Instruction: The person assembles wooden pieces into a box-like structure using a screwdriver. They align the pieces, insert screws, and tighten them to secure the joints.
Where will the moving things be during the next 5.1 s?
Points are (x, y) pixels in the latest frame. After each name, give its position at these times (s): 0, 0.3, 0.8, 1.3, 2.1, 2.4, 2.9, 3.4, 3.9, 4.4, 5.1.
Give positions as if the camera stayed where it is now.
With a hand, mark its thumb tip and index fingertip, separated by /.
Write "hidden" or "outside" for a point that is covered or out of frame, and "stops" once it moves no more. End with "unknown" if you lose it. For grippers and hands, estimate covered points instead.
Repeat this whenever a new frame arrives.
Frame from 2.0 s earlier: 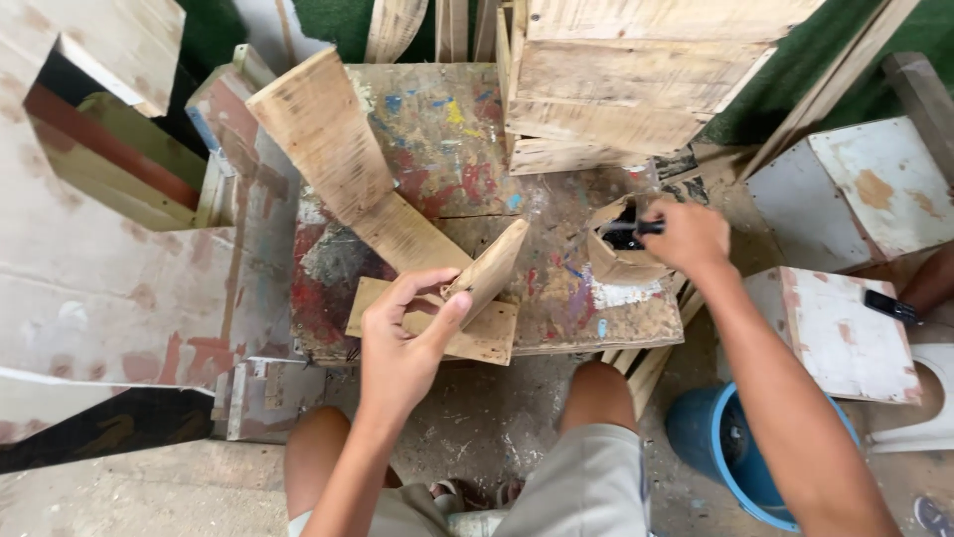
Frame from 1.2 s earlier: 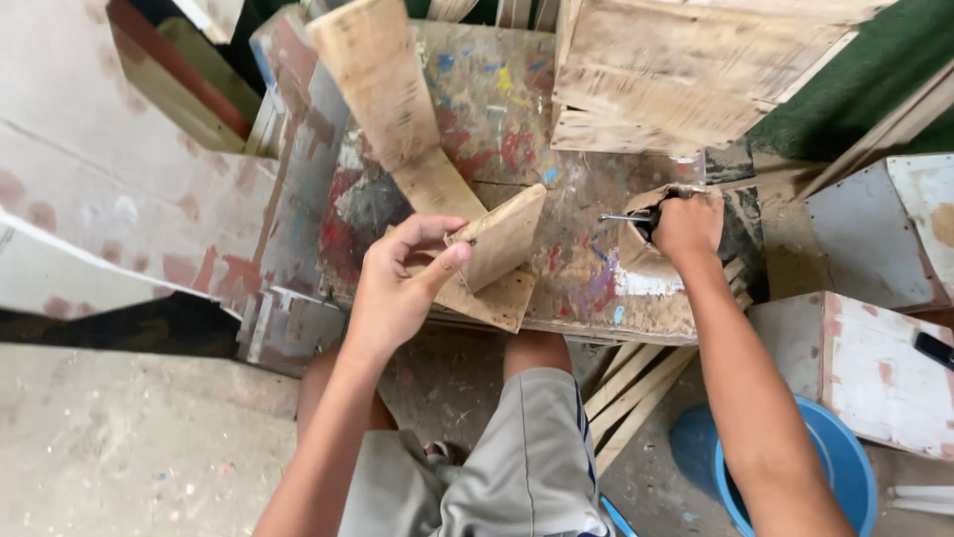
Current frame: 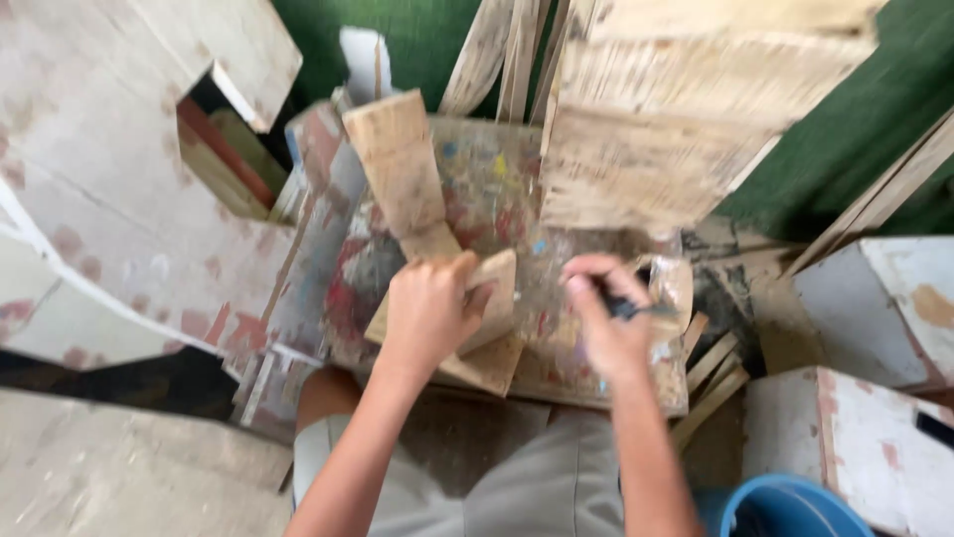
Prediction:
black-handled screwdriver: (626, 309) (554, 328) (541, 318) (528, 324) (564, 353) (538, 363) (538, 360) (542, 359) (545, 343) (638, 360) (629, 268)
U-shaped wooden plank assembly: (434, 246) (426, 252) (424, 253) (419, 255) (421, 261) (417, 264) (419, 266) (415, 267) (420, 267) (432, 263) (430, 257)
small black screw: hidden (513, 298) (504, 278) (502, 277) (507, 277) (506, 281) (507, 280) (507, 280) (503, 280) hidden hidden
left hand: (486, 292)/(465, 287) (485, 292)/(461, 290) (483, 296)/(462, 295) (483, 298)/(466, 293) (481, 304)/(463, 289) (481, 301)/(466, 289) (484, 303)/(471, 289) (485, 301)/(472, 287) (487, 305)/(471, 286) (496, 294)/(484, 265) (491, 295)/(478, 277)
right hand: (569, 273)/(562, 268) (515, 293)/(509, 291) (511, 281)/(505, 283) (506, 281)/(498, 283) (550, 377)/(562, 342) (538, 384)/(540, 347) (535, 383)/(545, 347) (544, 384)/(558, 351) (556, 389)/(573, 362) (618, 365)/(621, 383) (652, 284)/(658, 289)

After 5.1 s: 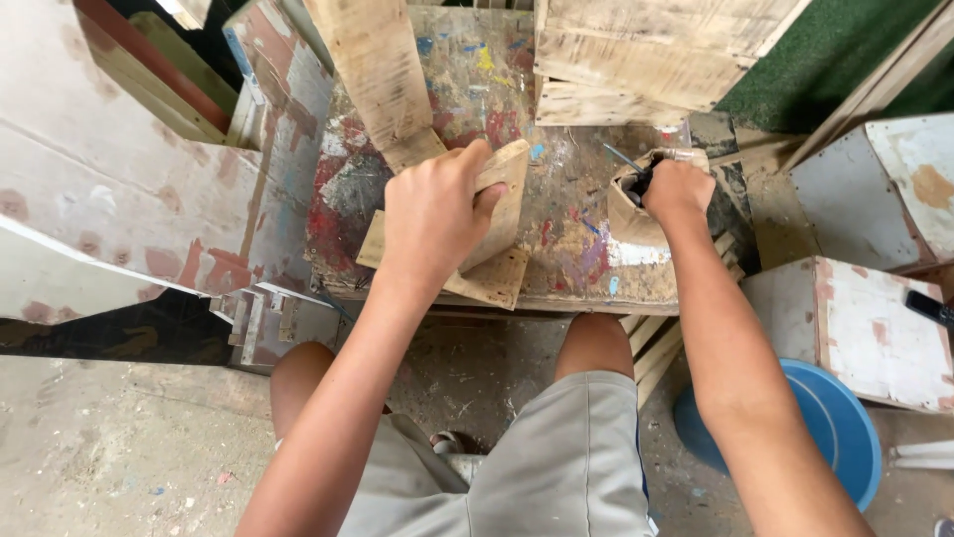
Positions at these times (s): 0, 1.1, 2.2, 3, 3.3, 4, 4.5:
black-handled screwdriver: (634, 167) (590, 180) (589, 179) (585, 171) (564, 213) (574, 247) (588, 236)
left hand: (493, 194)/(477, 172) (486, 203)/(470, 188) (488, 203)/(471, 187) (509, 167)/(512, 177) (506, 161)/(506, 181) (509, 162)/(504, 181) (517, 164)/(514, 176)
right hand: (658, 182)/(665, 188) (523, 181)/(544, 176) (513, 179)/(538, 184) (512, 183)/(539, 174) (565, 238)/(575, 221) (578, 270)/(584, 246) (602, 258)/(587, 251)

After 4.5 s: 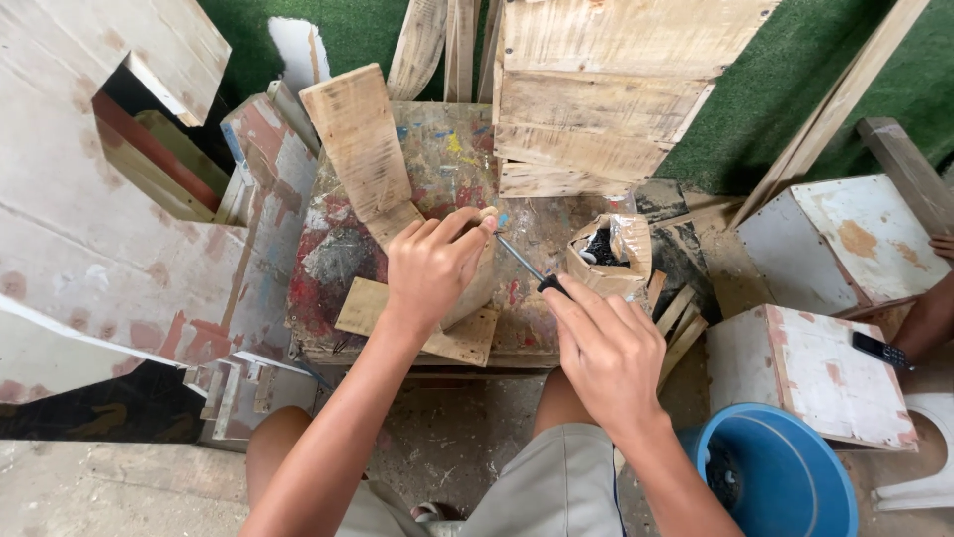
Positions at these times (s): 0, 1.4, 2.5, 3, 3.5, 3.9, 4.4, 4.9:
black-handled screwdriver: (547, 282) (549, 281) (557, 272) (556, 277) (564, 274) (561, 274) (563, 260) (564, 259)
left hand: (485, 224)/(484, 234) (483, 222)/(483, 232) (469, 235)/(468, 223) (468, 235)/(467, 234) (469, 235)/(471, 236) (472, 234)/(472, 236) (470, 234)/(466, 243) (471, 237)/(466, 248)
right hand: (561, 300)/(547, 295) (570, 317)/(580, 284) (584, 311)/(598, 287) (579, 316)/(587, 288) (589, 297)/(601, 279) (587, 312)/(602, 279) (590, 288)/(599, 257) (589, 286)/(603, 257)

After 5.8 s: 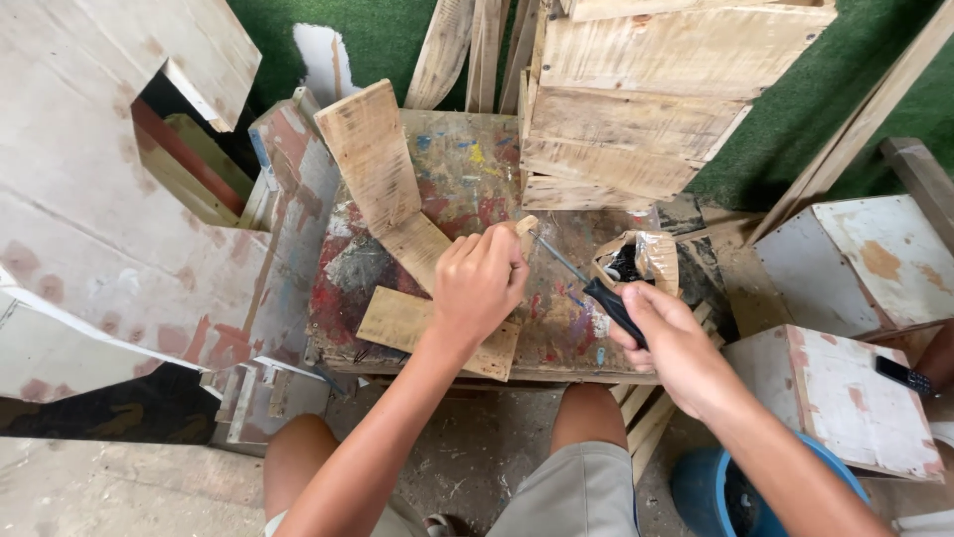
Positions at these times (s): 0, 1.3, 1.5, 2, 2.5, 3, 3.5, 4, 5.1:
left hand: (507, 249)/(506, 261) (513, 255)/(496, 250) stops
right hand: (633, 287)/(603, 293) (594, 307)/(604, 288) (600, 309)/(613, 275) (596, 337)/(609, 294) (642, 320)/(628, 305) (646, 308)/(638, 285) (621, 326)/(640, 294) (603, 327)/(617, 295) (628, 334)/(640, 302)

